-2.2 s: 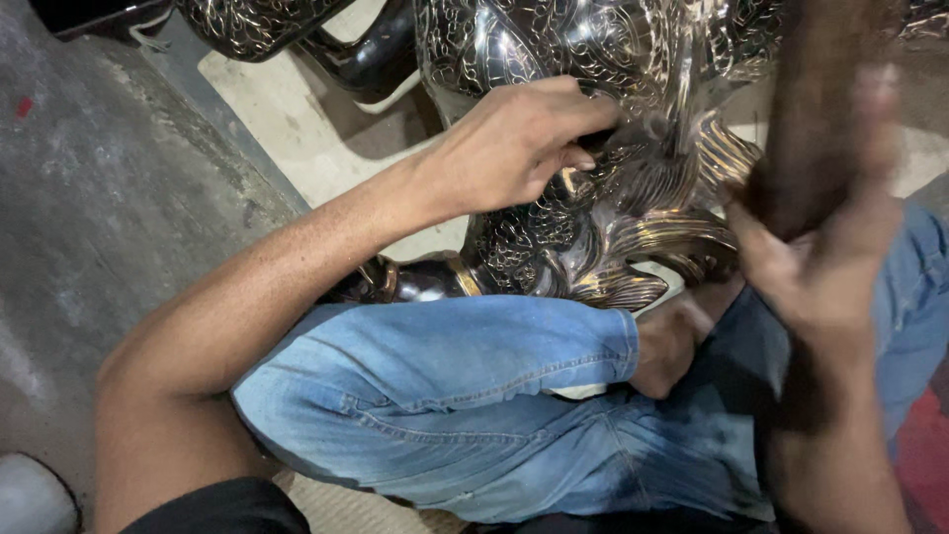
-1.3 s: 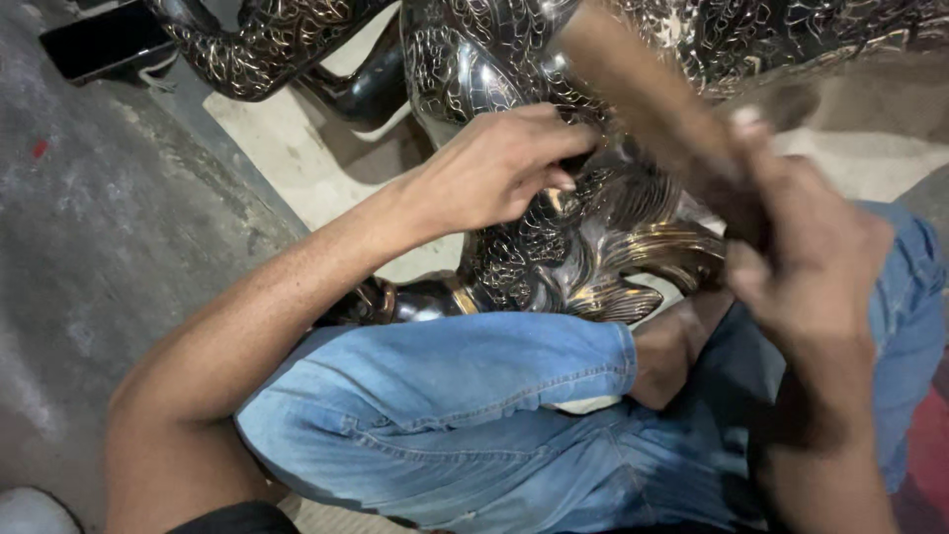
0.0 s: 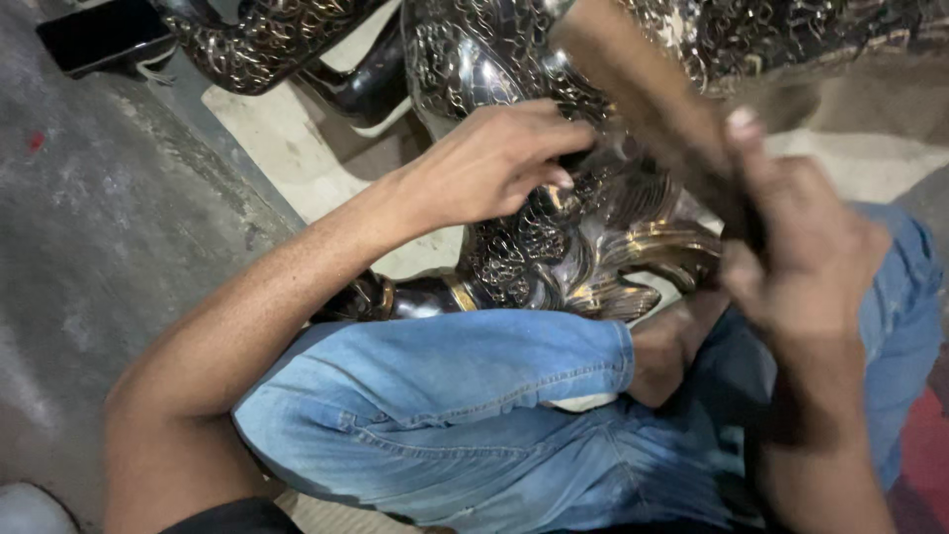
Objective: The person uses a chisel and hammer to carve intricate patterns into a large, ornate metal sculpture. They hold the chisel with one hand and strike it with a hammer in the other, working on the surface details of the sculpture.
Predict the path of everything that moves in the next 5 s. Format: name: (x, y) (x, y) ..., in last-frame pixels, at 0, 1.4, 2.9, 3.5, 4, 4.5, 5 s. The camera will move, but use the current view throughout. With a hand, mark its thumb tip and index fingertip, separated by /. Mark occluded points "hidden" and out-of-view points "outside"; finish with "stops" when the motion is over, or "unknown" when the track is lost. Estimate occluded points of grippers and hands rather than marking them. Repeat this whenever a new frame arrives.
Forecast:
wooden mallet stick: (660, 116) (819, 172) (826, 277) (839, 307) (844, 318) (843, 305) (723, 226)
small metal chisel: (587, 151) (635, 155) (666, 207) (657, 214) (656, 215) (655, 209) (632, 196)
left hand: (565, 181)/(582, 145) (604, 183)/(632, 134) (631, 162)/(659, 168) (616, 166)/(649, 172) (612, 171)/(648, 181) (607, 173)/(650, 175) (593, 169)/(642, 175)
right hand: (735, 244)/(735, 143) (697, 268)/(764, 231) (746, 239)/(817, 223) (744, 259)/(806, 230) (742, 266)/(828, 238) (770, 256)/(830, 245) (730, 265)/(766, 244)

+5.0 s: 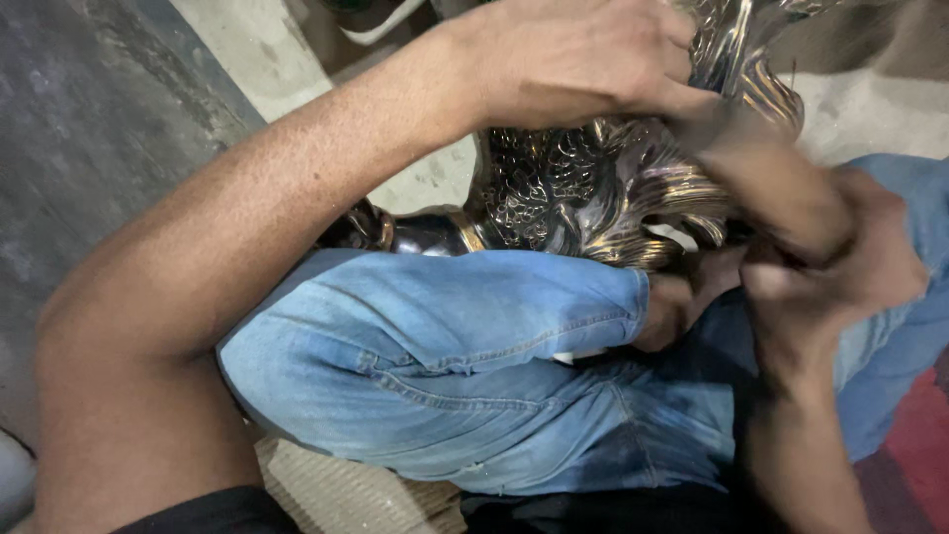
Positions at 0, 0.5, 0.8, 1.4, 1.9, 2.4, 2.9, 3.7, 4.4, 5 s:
wooden mallet stick: (764, 175) (880, 271) (881, 173) (894, 141) (899, 235) (776, 151) (821, 197) (814, 110) (824, 18) outside
small metal chisel: (679, 131) (703, 146) (731, 76) (747, 101) (736, 120) (705, 131) (704, 130) outside (675, 20) (676, 41)
left hand: (637, 94)/(696, 105) (635, 104)/(714, 115) (656, 78)/(749, 43) (672, 88)/(757, 60) (655, 91)/(739, 86) (656, 106)/(735, 94) (631, 98)/(699, 94) (631, 47)/outside (612, 72)/(674, 6) (622, 87)/(673, 15)
right hand: (762, 220)/(813, 197) (780, 209)/(870, 179) (774, 208)/(817, 196) (775, 202)/(844, 189) (797, 208)/(874, 185) (764, 219)/(833, 186) (768, 211)/(820, 182) (716, 207)/(761, 151) (740, 141)/(866, 35) (814, 82)/outside

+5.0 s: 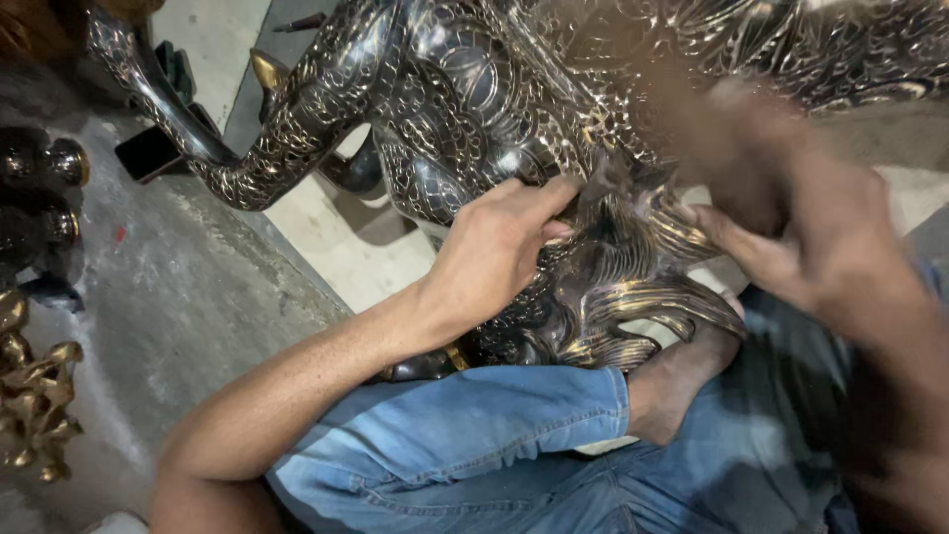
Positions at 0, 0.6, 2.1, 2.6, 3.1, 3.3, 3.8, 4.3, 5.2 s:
wooden mallet stick: (697, 133) (779, 144) (826, 102) (659, 169) (690, 154) (671, 171) (787, 122) (669, 174) (668, 172)
right hand: (705, 212)/(743, 92) (715, 214)/(739, 153) (730, 203)/(832, 119) (723, 259)/(718, 158) (740, 244)/(757, 153) (742, 248)/(726, 153) (724, 211)/(806, 138) (716, 260)/(733, 168) (706, 270)/(728, 165)

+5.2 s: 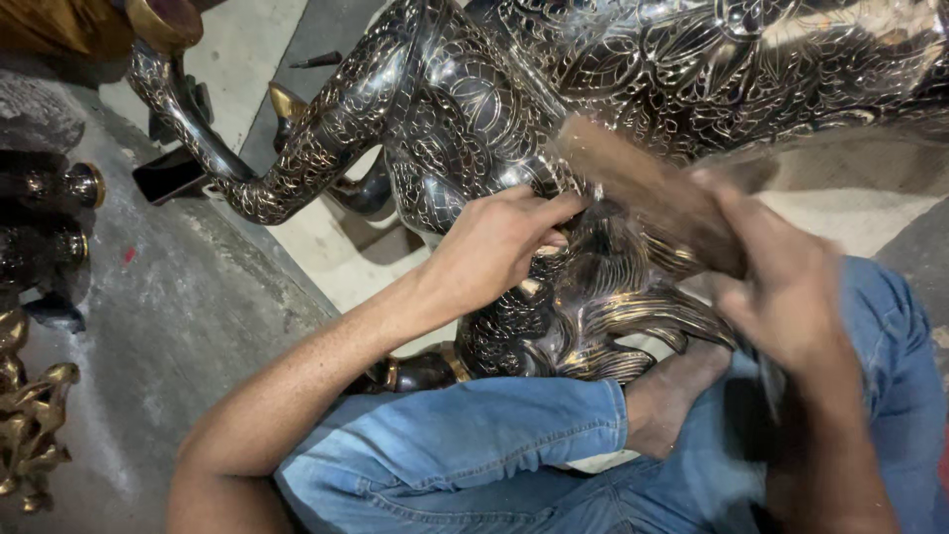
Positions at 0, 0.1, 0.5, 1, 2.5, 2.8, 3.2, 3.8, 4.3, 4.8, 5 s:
wooden mallet stick: (655, 193) (735, 177) (679, 185) (794, 155) (733, 148) (701, 153) (709, 127) (768, 130) (659, 170) (685, 149) (657, 137)
small metal chisel: (583, 218) (593, 213) (586, 215) (591, 213) (587, 200) (589, 197) (585, 196) (590, 199) (564, 184) stops
left hand: (549, 244)/(576, 202) (546, 242)/(580, 200) (554, 241)/(573, 201) (555, 242)/(575, 203) (550, 232)/(574, 192) (549, 231)/(572, 191) (551, 232)/(575, 190) (551, 232)/(579, 188) (549, 215)/(564, 172) (541, 223)/(557, 169) (532, 222)/(553, 173)
right hand: (695, 284)/(709, 186) (715, 247)/(777, 158) (709, 253)/(727, 189) (724, 239)/(789, 176) (712, 217)/(781, 112) (709, 249)/(744, 155) (698, 243)/(766, 149) (702, 233)/(764, 170) (695, 254)/(712, 163) (675, 248)/(715, 169) (703, 225)/(713, 132)

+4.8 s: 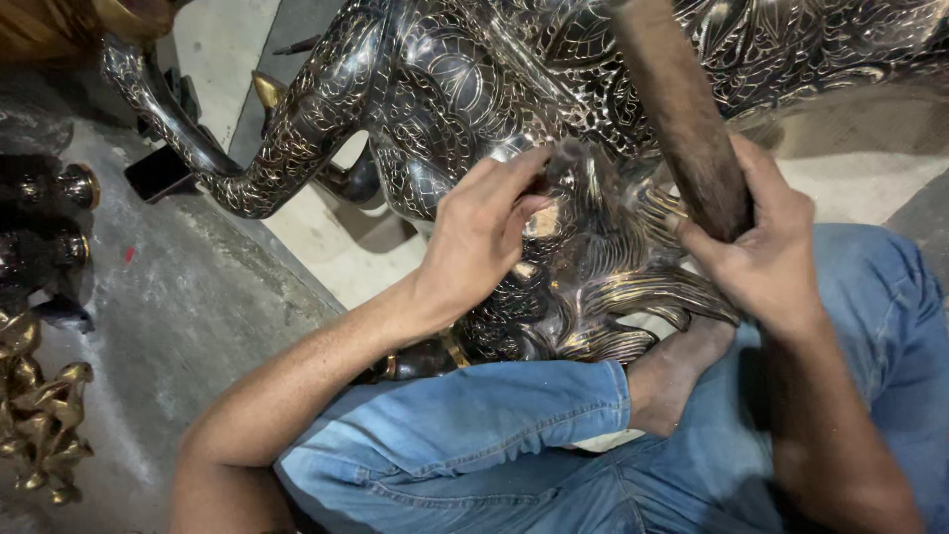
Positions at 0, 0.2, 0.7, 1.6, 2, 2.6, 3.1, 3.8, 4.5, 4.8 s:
wooden mallet stick: (682, 119) (652, 107) (688, 91) (595, 125) (745, 67) (633, 80) (600, 116) (626, 99) (620, 110) (617, 134)
right hand: (675, 223)/(715, 138) (703, 198)/(711, 99) (697, 157)/(708, 56) (719, 180)/(662, 103) (700, 160)/(723, 68) (699, 180)/(697, 41) (723, 190)/(671, 104) (701, 171)/(702, 66) (723, 202)/(716, 81) (739, 215)/(703, 120)

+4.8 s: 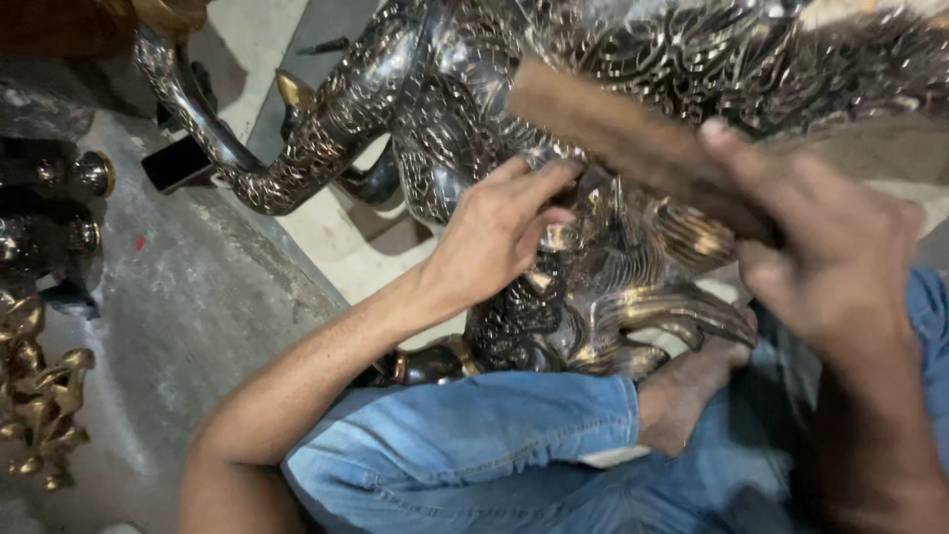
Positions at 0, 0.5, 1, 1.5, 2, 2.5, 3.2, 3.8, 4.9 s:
wooden mallet stick: (641, 151) (643, 163) (767, 135) (771, 134) (808, 144) (744, 171) (709, 146) (760, 164) (757, 167)
small metal chisel: (575, 187) (573, 189) (590, 184) (608, 183) (611, 181) (610, 187) stops
left hand: (554, 217)/(574, 163) (552, 213)/(570, 177) (565, 221)/(584, 180) (562, 214)/(588, 169) stops
right hand: (760, 239)/(731, 142) (742, 248)/(717, 150) (696, 241)/(759, 205) (693, 230)/(752, 196) (725, 220)/(787, 179) (720, 229)/(755, 209) (723, 232)/(759, 206) (734, 217)/(778, 214) (723, 225)/(754, 208)

